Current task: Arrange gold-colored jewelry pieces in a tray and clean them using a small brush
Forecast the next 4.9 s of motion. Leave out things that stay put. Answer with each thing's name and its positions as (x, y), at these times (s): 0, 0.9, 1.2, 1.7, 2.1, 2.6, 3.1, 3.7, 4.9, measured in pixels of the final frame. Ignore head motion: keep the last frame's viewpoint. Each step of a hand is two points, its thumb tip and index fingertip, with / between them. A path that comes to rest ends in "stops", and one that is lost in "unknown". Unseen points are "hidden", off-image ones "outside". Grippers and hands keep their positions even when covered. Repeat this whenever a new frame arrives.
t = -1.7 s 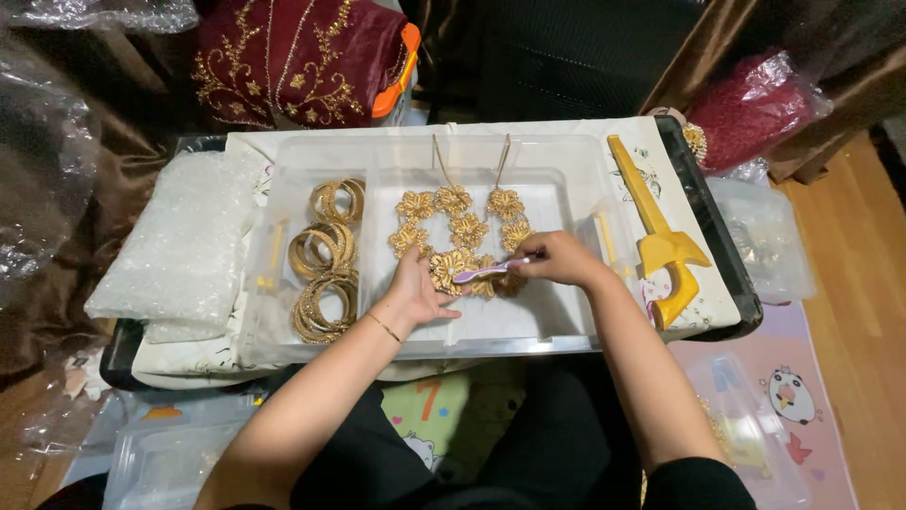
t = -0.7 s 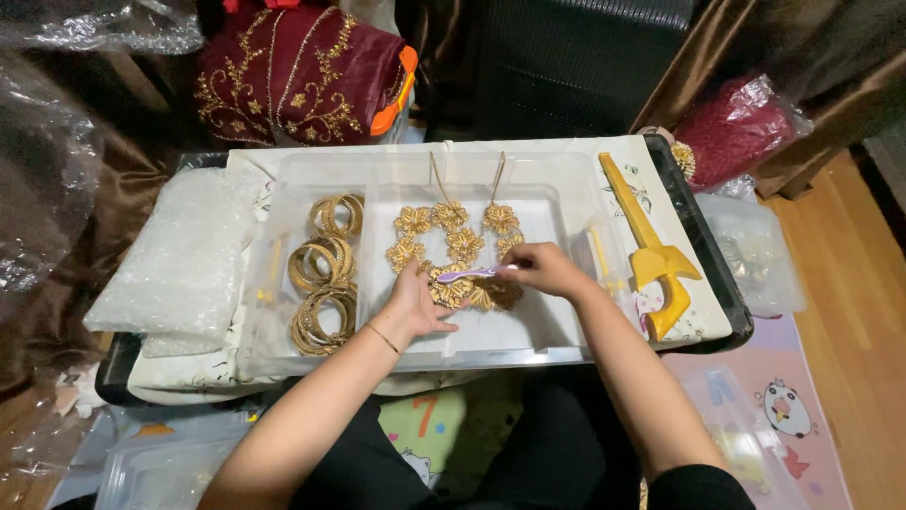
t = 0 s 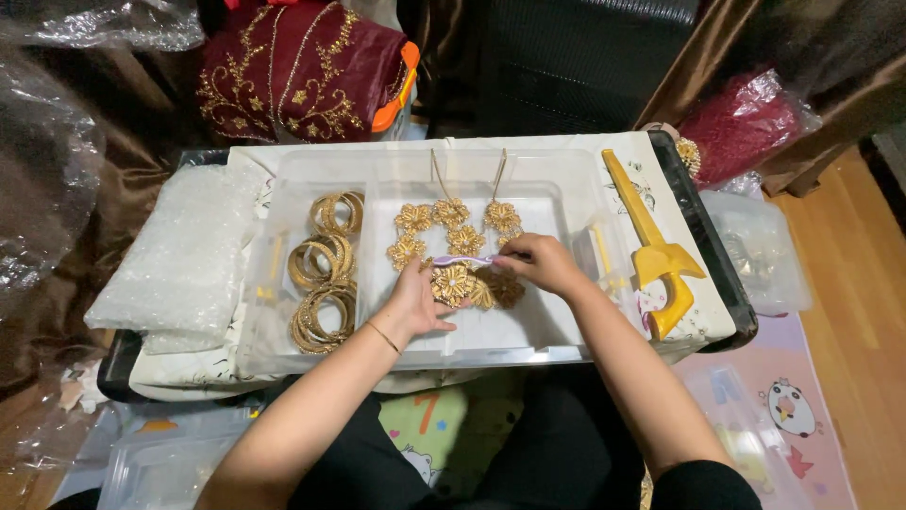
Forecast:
purple toothbrush: (471, 259) (486, 287) (490, 272) (494, 273) (497, 270) (486, 259) (476, 257) (472, 260) (471, 272)
right hand: (498, 269)/(502, 263) (510, 290)/(513, 278) (515, 278)/(518, 268) (517, 277)/(519, 269) (520, 270)/(522, 261) (505, 266)/(509, 259) (497, 266)/(499, 260) (496, 270)/(498, 264) (502, 281)/(500, 275)

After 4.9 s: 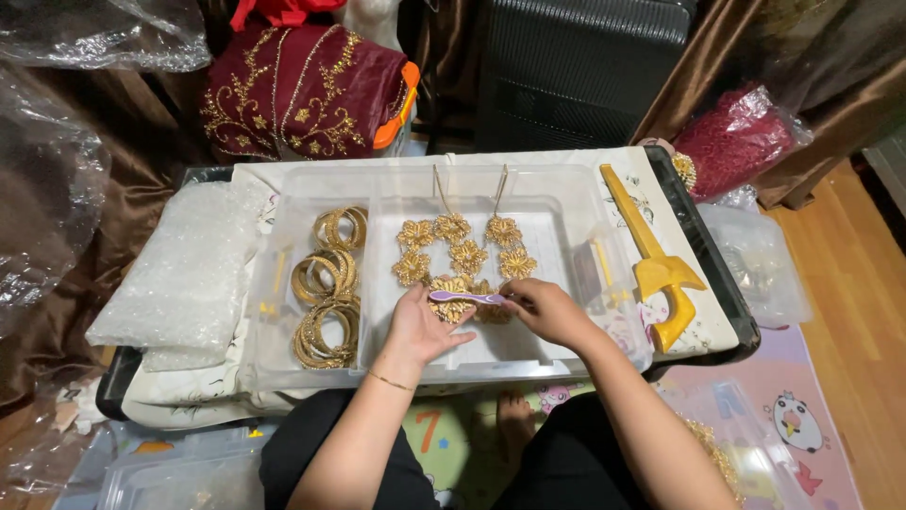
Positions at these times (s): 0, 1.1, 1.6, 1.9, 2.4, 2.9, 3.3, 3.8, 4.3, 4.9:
purple toothbrush: (474, 297) (483, 298) (485, 307) (489, 300) (490, 282) (500, 281) (491, 281) (465, 292) (482, 318) (504, 297)
right hand: (506, 307)/(503, 300) (513, 311)/(510, 304) (524, 314)/(519, 308) (525, 307)/(521, 301) (521, 298)/(518, 289) (528, 296)/(525, 287) (519, 298)/(517, 287) (498, 299)/(499, 293) (515, 315)/(517, 309) (533, 304)/(533, 295)

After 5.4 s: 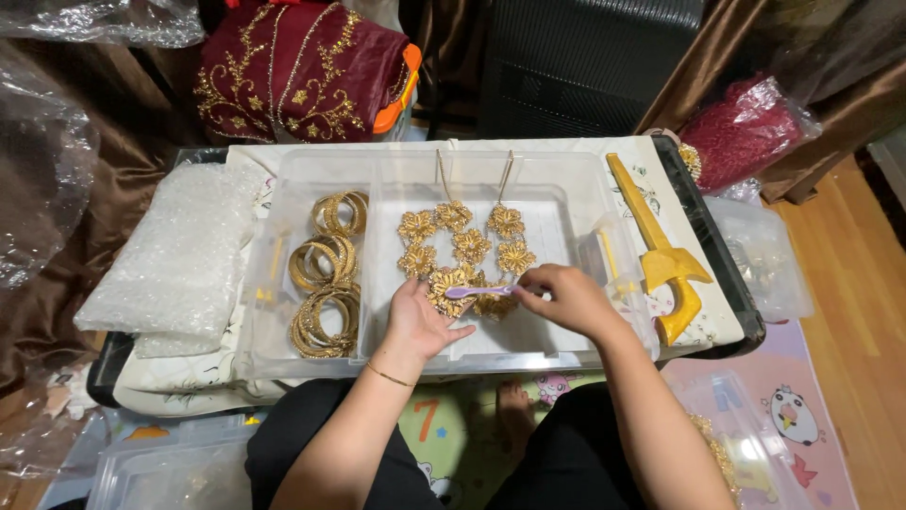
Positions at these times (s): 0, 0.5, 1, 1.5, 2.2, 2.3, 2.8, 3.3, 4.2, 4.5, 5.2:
purple toothbrush: (490, 290) (481, 271) (474, 290) (480, 292) (494, 282) (488, 296) (492, 301) (508, 284) (497, 268) (472, 276) (474, 295)
right hand: (522, 293)/(522, 287) (510, 283)/(511, 278) (504, 293)/(509, 287) (511, 292)/(514, 287) (518, 294)/(522, 290) (518, 295)/(521, 291) (521, 305)/(522, 298) (539, 295)/(537, 287) (522, 284)/(523, 278) (501, 289)/(501, 283) (512, 296)/(513, 291)

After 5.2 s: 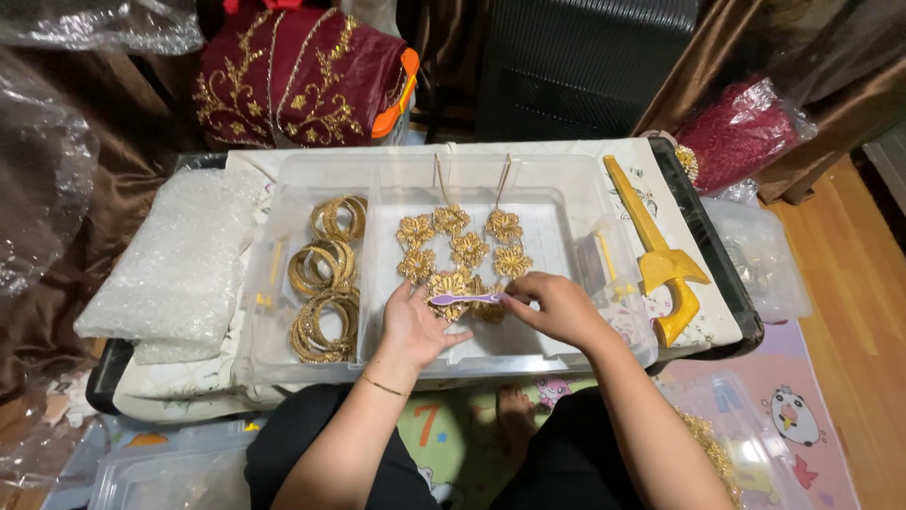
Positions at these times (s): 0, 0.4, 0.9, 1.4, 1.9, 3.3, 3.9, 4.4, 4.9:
purple toothbrush: (473, 299) (478, 296) (486, 307) (494, 310) (505, 296) (471, 295) (477, 297) (490, 290) (492, 295)
right hand: (511, 299)/(511, 295) (512, 302)/(510, 296) (522, 307)/(519, 300) (527, 309)/(525, 302) (538, 302)/(535, 292) (503, 302)/(504, 297) (514, 307)/(513, 303) (523, 302)/(522, 296) (522, 308)/(523, 305)

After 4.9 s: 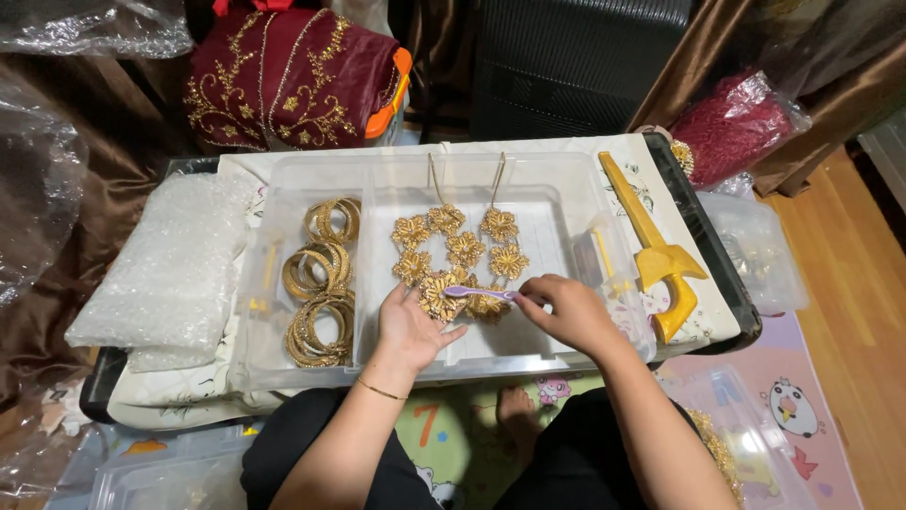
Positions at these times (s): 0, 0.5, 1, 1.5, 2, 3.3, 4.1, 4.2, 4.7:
purple toothbrush: (488, 293) (483, 303) (491, 296) (506, 288) (507, 285) (501, 240) (446, 271) (449, 267) (450, 275)
left hand: (399, 278)/(420, 284) (398, 280)/(420, 282) (400, 274)/(421, 278) (400, 275)/(419, 280) (402, 278)/(419, 282) (405, 281)/(424, 281) (437, 293)/(448, 299) (439, 295)/(444, 303) (445, 311)/(428, 311)
right hand: (519, 306)/(520, 302) (516, 309)/(518, 304) (525, 298)/(529, 291) (538, 295)/(541, 285) (535, 298)/(536, 290) (512, 289)/(526, 274) (481, 343)/(480, 297) (484, 344)/(483, 299) (496, 348)/(486, 305)

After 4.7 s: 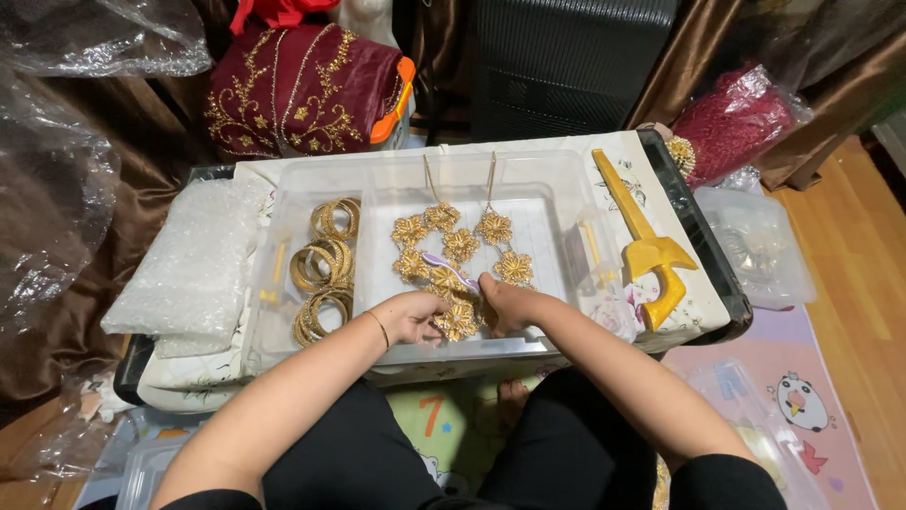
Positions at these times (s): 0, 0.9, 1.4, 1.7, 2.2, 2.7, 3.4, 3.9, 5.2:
purple toothbrush: (453, 271) (453, 281) (431, 262) (440, 253) (443, 252) (443, 244) (450, 280) stops
left hand: (450, 307)/(434, 308) (433, 330)/(424, 322) (435, 320)/(413, 283) (430, 320)/(410, 283) (424, 302)/(412, 277) (416, 286)/(412, 274) (396, 256)/(428, 265) stops
right hand: (499, 341)/(489, 299) (505, 337)/(492, 299) (459, 308)/(468, 278) (463, 313)/(473, 279) (462, 316)/(474, 278) (459, 270)/(474, 268) (483, 288)/(480, 286) (483, 284)/(476, 281) (482, 281)/(477, 278)

